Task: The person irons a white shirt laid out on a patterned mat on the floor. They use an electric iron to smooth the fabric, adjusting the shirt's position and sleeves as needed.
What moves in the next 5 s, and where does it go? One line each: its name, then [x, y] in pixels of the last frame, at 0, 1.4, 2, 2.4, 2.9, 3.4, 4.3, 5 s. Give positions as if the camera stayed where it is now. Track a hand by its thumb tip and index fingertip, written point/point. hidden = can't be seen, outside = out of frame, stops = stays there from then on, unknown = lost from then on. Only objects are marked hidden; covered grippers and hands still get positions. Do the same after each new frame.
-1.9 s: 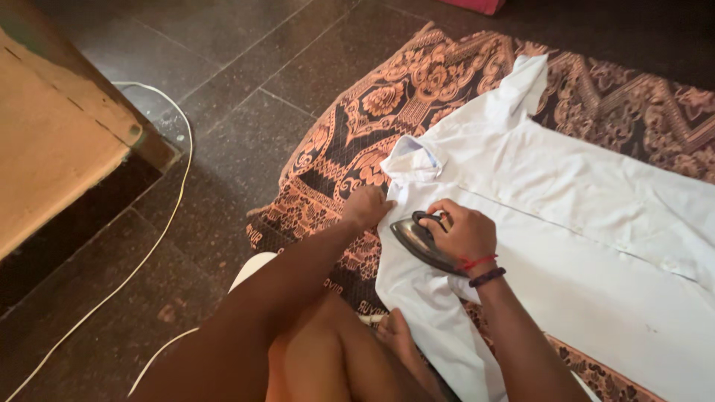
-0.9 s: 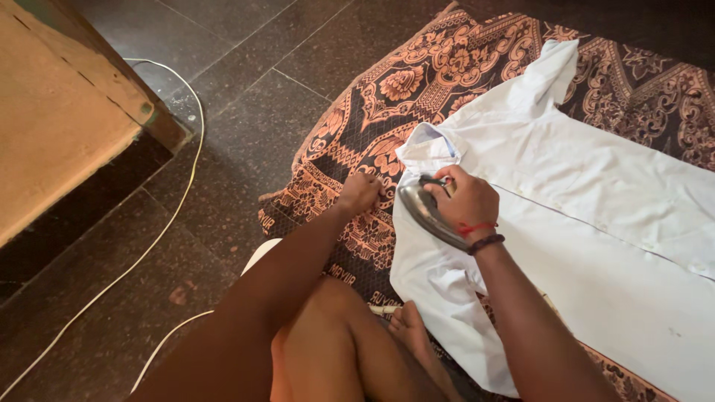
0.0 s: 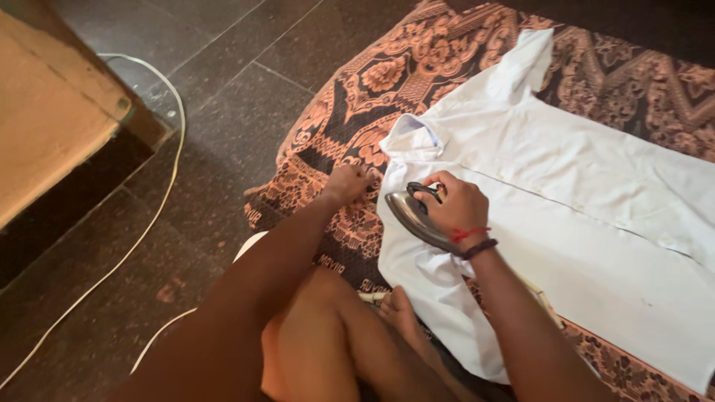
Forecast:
electric iron with black handle: [420, 218] [610, 270] outside outside outside outside stops
left hand: [375, 172]/[366, 188] [384, 191]/[362, 182] [383, 207]/[366, 191] [384, 233]/[359, 226] [389, 253]/[362, 256] [373, 260]/[365, 260] [449, 256]/[419, 235] [423, 220]/[395, 195]
right hand: [417, 191]/[428, 184] [626, 236]/[651, 253] outside outside outside outside [537, 367]/[526, 326] [604, 326]/[589, 300]

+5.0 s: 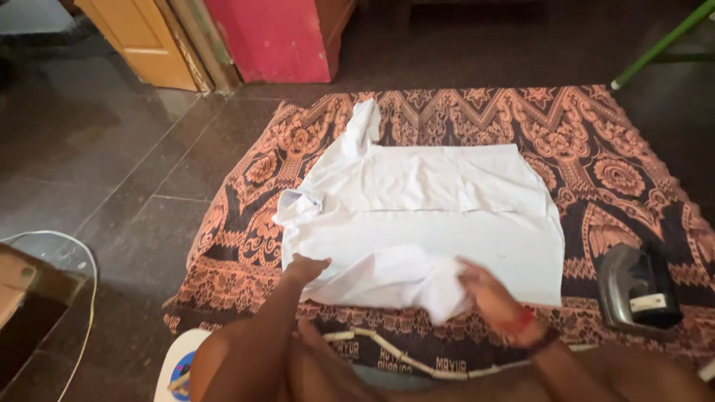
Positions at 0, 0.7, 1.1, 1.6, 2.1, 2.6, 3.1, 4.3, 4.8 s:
white long-sleeved shirt: [419, 218] [419, 217] [421, 216] [421, 221] [421, 232] [423, 244] [424, 244] [440, 241] [444, 239]
left hand: [334, 261]/[309, 251] [301, 262]/[274, 247] [312, 272]/[281, 250] [315, 296]/[292, 270] [299, 301]/[282, 280] [279, 289]/[264, 277] [301, 208]/[289, 201] [358, 135]/[354, 139] [355, 147]/[351, 132]
right hand: [455, 273]/[448, 262] [509, 266]/[524, 261] [530, 282]/[565, 274] [554, 302]/[567, 305] [574, 319]/[586, 319] [566, 299]/[596, 303] [544, 225]/[550, 219] [507, 153]/[518, 153] [505, 152]/[517, 149]

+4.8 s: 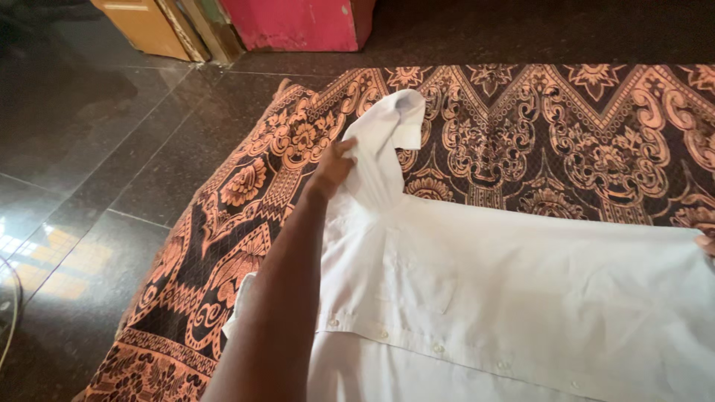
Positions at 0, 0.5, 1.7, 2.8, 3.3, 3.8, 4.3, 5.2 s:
electric iron with black handle: outside outside outside outside outside [497, 323] [544, 298] [629, 305]
white long-sleeved shirt: [486, 329] [462, 346] [455, 371] stops
left hand: [356, 161]/[353, 136] [337, 261]/[326, 207] outside outside [408, 369]/[397, 317] [414, 364]/[393, 302] stops
right hand: [604, 183]/[625, 178] [666, 249]/[691, 237] outside outside outside/[706, 396] [495, 282]/[507, 252] [545, 260]/[569, 247] [638, 261]/[665, 252]

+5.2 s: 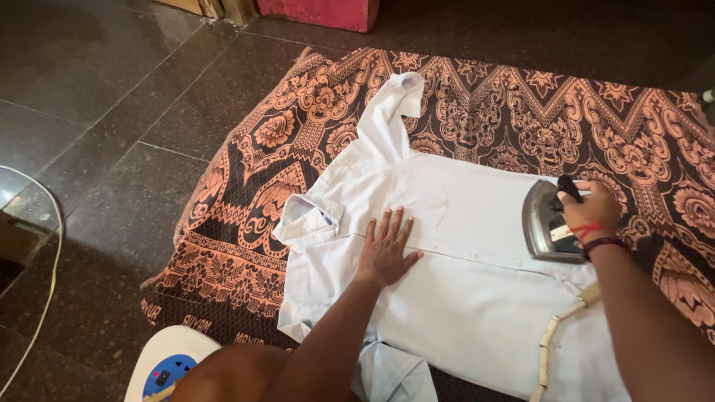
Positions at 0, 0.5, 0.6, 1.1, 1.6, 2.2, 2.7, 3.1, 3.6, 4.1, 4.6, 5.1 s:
electric iron with black handle: [552, 221] [580, 225] [582, 231] [573, 221] [580, 216] [594, 234] [591, 231] [572, 219] [573, 214] [588, 215] [623, 248] [614, 207]
left hand: [421, 253]/[409, 215] [420, 253]/[407, 216] [419, 254]/[408, 218] [419, 247]/[408, 215] [418, 247]/[409, 216] [418, 247]/[408, 215] [416, 238]/[404, 219] [439, 201]/[432, 175] [448, 183]/[437, 158] stops
right hand: [560, 193]/[575, 189] [591, 200]/[606, 194] [597, 203]/[612, 201] [589, 197]/[602, 192] [591, 187]/[607, 182] [608, 209]/[625, 203] [606, 205]/[625, 198] [581, 197]/[592, 182] [582, 192]/[590, 180] [602, 192]/[619, 186] [641, 231]/[663, 227] [618, 191]/[634, 181]

